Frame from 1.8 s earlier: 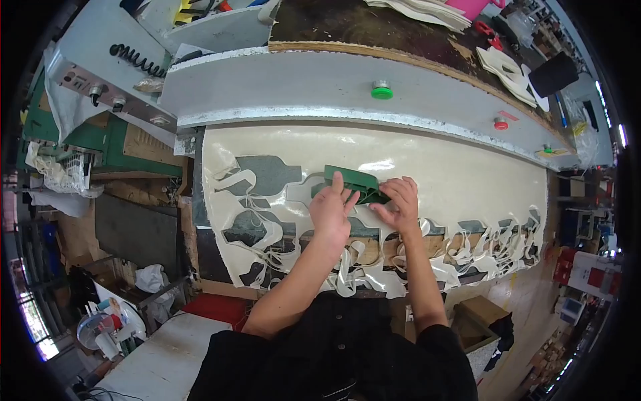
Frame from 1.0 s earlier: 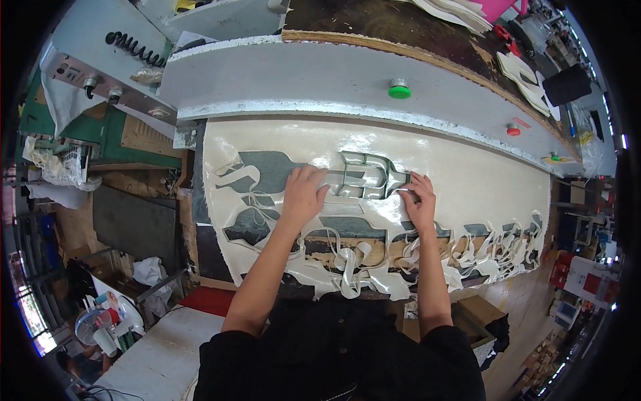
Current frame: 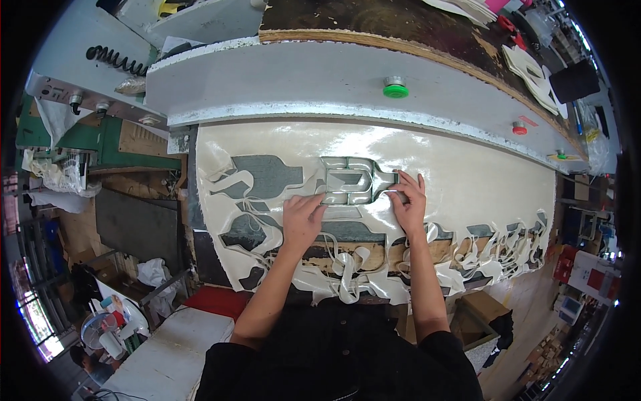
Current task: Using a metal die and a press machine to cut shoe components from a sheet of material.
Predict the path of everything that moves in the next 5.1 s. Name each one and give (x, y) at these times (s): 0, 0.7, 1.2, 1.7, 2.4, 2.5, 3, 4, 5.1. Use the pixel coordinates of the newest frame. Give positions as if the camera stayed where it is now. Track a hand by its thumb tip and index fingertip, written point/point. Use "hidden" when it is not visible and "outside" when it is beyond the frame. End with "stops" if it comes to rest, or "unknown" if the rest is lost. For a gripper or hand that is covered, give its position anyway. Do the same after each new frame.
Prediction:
green metal cutting die: (356, 181) (350, 180) (351, 181) (349, 181) (351, 179) (351, 179) (352, 181) hidden (358, 140)
large glossy cream sheet: (391, 206) (391, 206) (391, 206) (391, 206) (391, 206) (391, 206) (391, 206) (391, 206) (393, 158)
sliding press table with cutting board: (369, 256) (369, 256) (369, 256) (369, 256) (369, 256) (369, 256) (369, 256) (374, 186) (376, 210)
left hand: (324, 207)/(324, 195) (321, 206)/(318, 194) (321, 207)/(320, 194) (318, 208)/(317, 194) (317, 207)/(316, 193) (318, 206)/(317, 192) (321, 208)/(320, 195) (332, 249)/(329, 233) (324, 260)/(309, 252)

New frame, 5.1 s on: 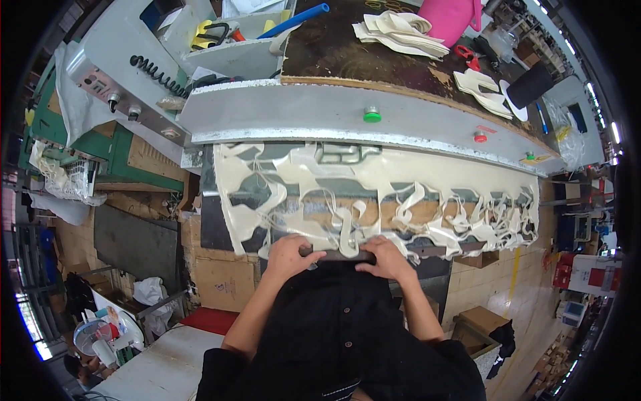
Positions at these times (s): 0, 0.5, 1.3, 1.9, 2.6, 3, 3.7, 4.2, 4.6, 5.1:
green metal cutting die: (346, 153) (337, 192) (410, 198) stops
large glossy cream sheet: (379, 175) (386, 209) stops
sliding press table with cutting board: (363, 213) (362, 254) stops
small bunch of cream U-shaped cutouts: hidden hidden (323, 200) (323, 200) (325, 270) (384, 262) (426, 231) (460, 226) (477, 238) (475, 244)
left hand: (320, 251)/(307, 245) (309, 220)/(303, 205) (304, 210)/(298, 197) (301, 208)/(296, 198) (340, 235)/(336, 230) (379, 256)/(374, 252) (374, 188)/(374, 183) (434, 245)/(437, 231) (440, 256)/(441, 251) (438, 251)/(438, 246)
right hand: (360, 266)/(363, 250) (329, 208)/(326, 169) (400, 216)/(399, 178) (330, 239)/(332, 219) (327, 271)/(328, 251) (386, 253)/(381, 243) (399, 246)/(396, 239) (406, 243)/(408, 235) (435, 251)/(435, 243) (437, 253)/(433, 247)

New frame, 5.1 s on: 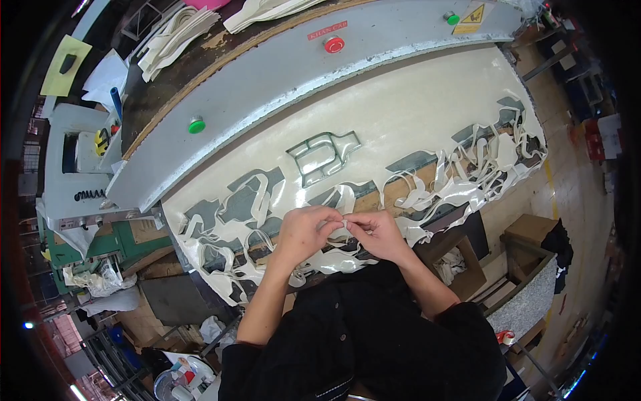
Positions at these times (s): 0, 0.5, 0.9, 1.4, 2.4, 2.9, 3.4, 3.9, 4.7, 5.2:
green metal cutting die: (322, 157) (322, 157) (319, 152) (321, 185) (268, 229) (298, 246) (270, 167) stops
small bunch of cream U-shaped cutouts: (340, 213) (361, 211) (367, 202) (360, 223) (334, 204) (428, 215) (300, 287) (205, 325) (124, 261) outside
left hand: (340, 224)/(338, 217) (358, 213)/(355, 210) (353, 147)/(348, 129) (328, 193)/(318, 175) (227, 251)/(239, 242) (328, 227)/(322, 225) (296, 270)/(269, 228) (269, 288)/(267, 271) (167, 231)/(165, 218) outside
right hand: (348, 223)/(341, 218) (358, 219)/(355, 202) (408, 178)/(390, 176) (340, 156)/(322, 151) (389, 147)/(355, 149) (427, 161)/(416, 146) (306, 250)/(281, 224) (247, 305)/(223, 268) (212, 186)/(193, 158) (288, 36)/(288, 7)

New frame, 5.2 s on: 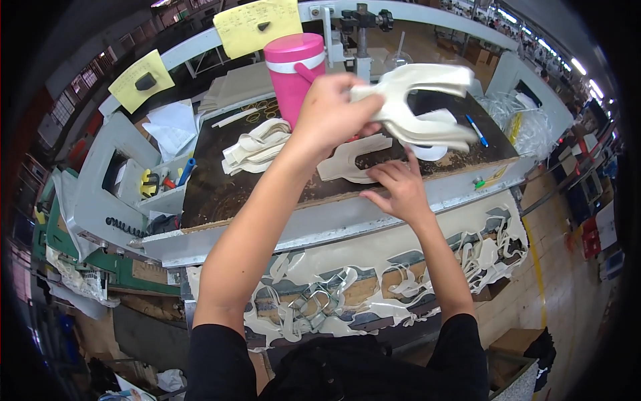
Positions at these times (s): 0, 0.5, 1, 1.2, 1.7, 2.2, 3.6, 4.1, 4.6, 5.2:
small bunch of cream U-shaped cutouts: (416, 103) (368, 153) (409, 123) (429, 120) (408, 112) (358, 155) (355, 156) (364, 156) (363, 156) (344, 164)
stack of cream U-shaped shoe pieces: (353, 161) (374, 165) (366, 164) (366, 164) (366, 164) (359, 164) (356, 164) (366, 163) (365, 163) (346, 169)
left hand: (383, 105)/(377, 106) (345, 159)/(336, 157) (405, 103)/(399, 102) (424, 90)/(416, 91) (407, 94)/(400, 90) (332, 164)/(326, 158) (325, 160)/(323, 157) (340, 178)/(345, 149) (339, 177)/(340, 157) (392, 294)/(414, 258)
right hand: (365, 195)/(371, 172) (370, 195)/(378, 174) (366, 185)/(375, 169) (374, 176)/(403, 160) (418, 129)/(419, 94) (387, 170)/(366, 158) (372, 187)/(369, 161) (371, 156)/(360, 126) (379, 146)/(361, 130) (362, 320)/(362, 306)

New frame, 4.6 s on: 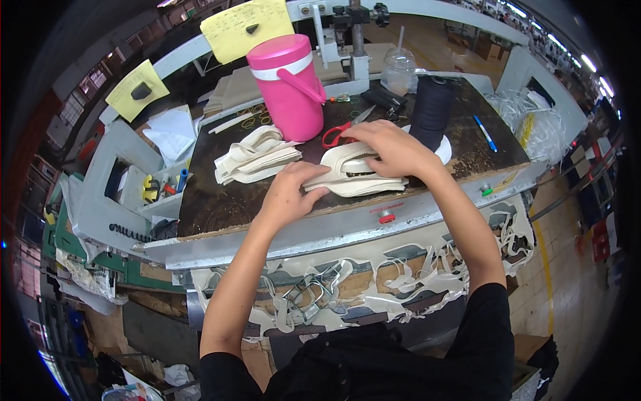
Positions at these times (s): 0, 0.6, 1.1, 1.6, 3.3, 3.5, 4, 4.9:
green metal cutting die: (309, 293) (309, 293) (309, 293) (334, 313) (316, 291) (333, 278) (335, 277) (329, 283)
large glossy cream sheet: (361, 251) (361, 251) (325, 276) (322, 290) stops
sliding press table with cutting board: (356, 284) (356, 284) (343, 294) (316, 320) stops
small bunch of cream U-shaped cutouts: (353, 167) (296, 196) stops
stack of cream U-shaped shoe pieces: (355, 175) (298, 199) stops
left hand: (326, 191)/(327, 169) (341, 344)/(368, 311) outside (329, 332)/(312, 304) (301, 309)/(319, 280) (331, 297)/(329, 262) (323, 300)/(299, 285) (315, 306)/(292, 292)
right hand: (370, 157)/(350, 139) (356, 329)/(356, 316) (344, 335)/(346, 320) (362, 324)/(359, 302) (340, 321)/(340, 309) (341, 329)/(342, 315) (347, 291)/(349, 278) (345, 297)/(343, 285)

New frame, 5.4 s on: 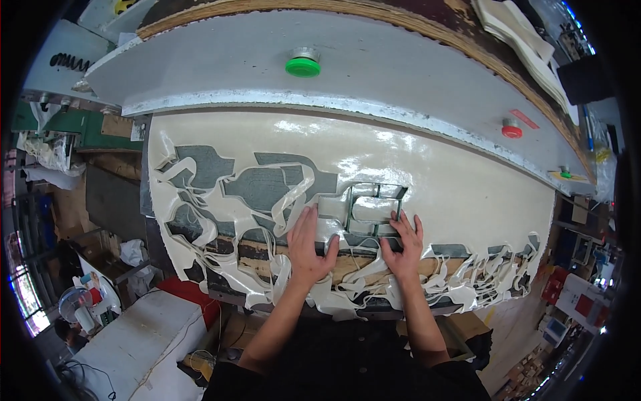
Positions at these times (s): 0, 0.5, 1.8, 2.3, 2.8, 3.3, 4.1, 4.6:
green metal cutting die: (369, 209) (369, 220) hidden hidden hidden (369, 180) (341, 212) (380, 246)
large glossy cream sheet: (361, 206) (361, 206) (361, 206) (361, 206) (408, 247) (411, 269) stops
sliding press table with cutting board: (351, 266) (351, 266) (400, 248) (399, 268) (390, 262) (372, 303) stops
single cream U-shaped cutout: hidden hidden hidden hidden hidden (369, 180) (382, 219) (391, 246)
left hand: (334, 237)/(313, 207) (335, 246)/(313, 218) (297, 116)/(282, 136) (330, 260)/(323, 244) (336, 258)/(324, 239) (372, 232)/(368, 216) (352, 209)/(344, 205) (362, 280)/(364, 261)
right hand: (383, 238)/(390, 222) (384, 248)/(391, 233) (363, 269)/(369, 254) (366, 276)/(379, 256) (365, 263)/(383, 247) (413, 216)/(416, 208) (377, 248)/(395, 222) (421, 256)/(426, 248)

